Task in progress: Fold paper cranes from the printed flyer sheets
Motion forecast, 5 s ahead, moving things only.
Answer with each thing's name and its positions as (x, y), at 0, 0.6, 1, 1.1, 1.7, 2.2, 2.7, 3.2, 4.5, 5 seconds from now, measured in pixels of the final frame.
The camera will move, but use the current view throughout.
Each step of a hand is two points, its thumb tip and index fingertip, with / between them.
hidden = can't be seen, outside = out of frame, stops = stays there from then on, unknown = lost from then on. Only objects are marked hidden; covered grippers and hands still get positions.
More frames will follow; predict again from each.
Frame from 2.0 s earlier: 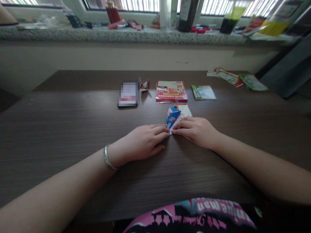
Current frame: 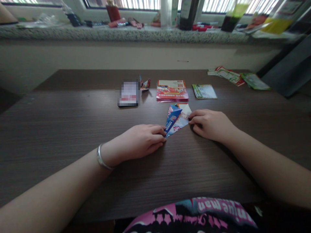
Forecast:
folded printed flyer sheet: (176, 118) (177, 119) (176, 119) (176, 119) (173, 120) (172, 120) (173, 120) (172, 124) stops
left hand: (162, 144)/(166, 144) (162, 144)/(164, 144) (161, 144)/(166, 146) (161, 143)/(166, 147) (159, 135)/(167, 125) (159, 136)/(167, 125) (159, 136)/(167, 126) (159, 135)/(166, 128) (158, 129)/(163, 119) (159, 138)/(168, 129)
right hand: (193, 124)/(191, 125) (198, 121)/(195, 122) (190, 121)/(192, 117) (187, 122)/(188, 115) (187, 121)/(184, 114) (187, 119)/(183, 111) (195, 110)/(186, 111) (185, 126)/(183, 125) (184, 130)/(177, 124) (185, 130)/(178, 121)

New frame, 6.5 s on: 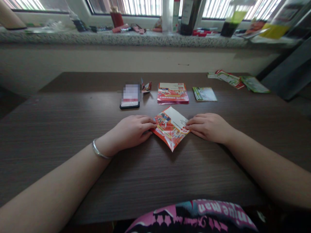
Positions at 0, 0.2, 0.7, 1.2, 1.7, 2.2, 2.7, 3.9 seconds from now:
folded printed flyer sheet: (171, 128) (171, 126) (170, 120) (170, 120) (170, 121) (170, 123) (171, 121) (166, 120)
left hand: (153, 132)/(158, 127) (153, 130)/(155, 127) (153, 127)/(149, 128) (159, 126)/(152, 124) (161, 128)/(154, 122) (153, 129)/(154, 123) (154, 128)/(154, 123) (161, 138)/(169, 125)
right hand: (190, 130)/(186, 130) (190, 130)/(187, 130) (188, 127)/(194, 130) (181, 123)/(190, 126) (177, 127)/(189, 124) (188, 127)/(192, 126) (187, 125)/(189, 124) (182, 133)/(179, 129)

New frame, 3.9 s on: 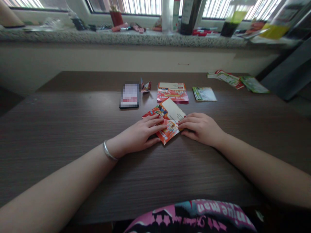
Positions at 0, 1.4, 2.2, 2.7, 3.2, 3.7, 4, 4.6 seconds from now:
left hand: (161, 139)/(169, 126) (166, 134)/(163, 138) (159, 128)/(154, 132) (158, 127)/(152, 131) (157, 126)/(154, 129) (156, 126)/(152, 129) (159, 128)/(161, 129) (160, 134)/(166, 128)
right hand: (182, 134)/(179, 130) (180, 134)/(178, 136) (181, 130)/(176, 129) (180, 132)/(174, 132) (180, 132)/(174, 131) (179, 131)/(173, 131) (179, 131)/(173, 130) (181, 129)/(175, 127)

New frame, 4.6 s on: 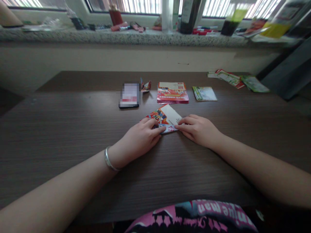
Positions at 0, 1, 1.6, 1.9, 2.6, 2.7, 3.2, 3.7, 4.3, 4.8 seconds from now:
left hand: (161, 135)/(166, 129) (160, 134)/(165, 127) (163, 137)/(168, 127) (162, 137)/(167, 126) (165, 140)/(170, 129) (165, 140)/(170, 128) (169, 143)/(172, 129) (168, 142)/(173, 128) (168, 143)/(174, 129) (168, 144)/(174, 131)
right hand: (181, 130)/(175, 128) (181, 130)/(175, 128) (181, 129)/(179, 129) (182, 129)/(180, 129) (182, 129)/(179, 128) (183, 128)/(180, 128) (184, 129)/(182, 129) (184, 130)/(184, 130) (183, 132)/(175, 131) (184, 133)/(179, 133)

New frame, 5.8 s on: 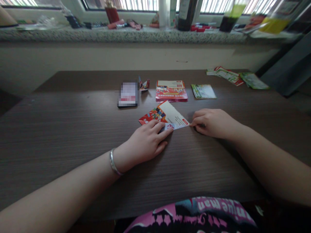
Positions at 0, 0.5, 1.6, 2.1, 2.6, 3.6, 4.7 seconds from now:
left hand: (167, 142)/(173, 129) (167, 143)/(174, 129) (164, 140)/(173, 130) (154, 141)/(167, 133) (145, 136)/(158, 138) (156, 138)/(167, 130) (154, 134)/(155, 134)
right hand: (196, 126)/(192, 128) (192, 124)/(185, 125) (183, 132)/(179, 131) (185, 133)/(180, 132) (186, 135)/(180, 132) (187, 133)/(177, 131) (199, 124)/(200, 128)

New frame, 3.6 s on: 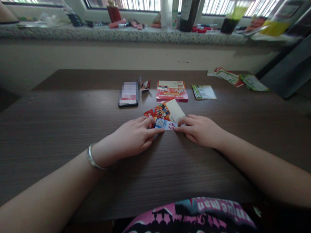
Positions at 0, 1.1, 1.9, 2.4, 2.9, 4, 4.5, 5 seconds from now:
folded printed flyer sheet: (168, 116) (168, 119) (168, 131) (166, 127) (168, 125) (175, 121) (181, 121) (181, 121)
left hand: (153, 137)/(165, 130) (151, 133)/(152, 133) (158, 136)/(160, 127) (156, 127)/(160, 126) (158, 133)/(161, 120) (160, 133)/(165, 128) (160, 138)/(169, 124) (161, 138)/(171, 129)
right hand: (184, 133)/(175, 131) (196, 124)/(197, 128) (185, 133)/(176, 128) (185, 137)/(174, 131) (183, 139)/(174, 130) (183, 135)/(180, 135) (187, 122)/(188, 127) (186, 122)/(192, 125)

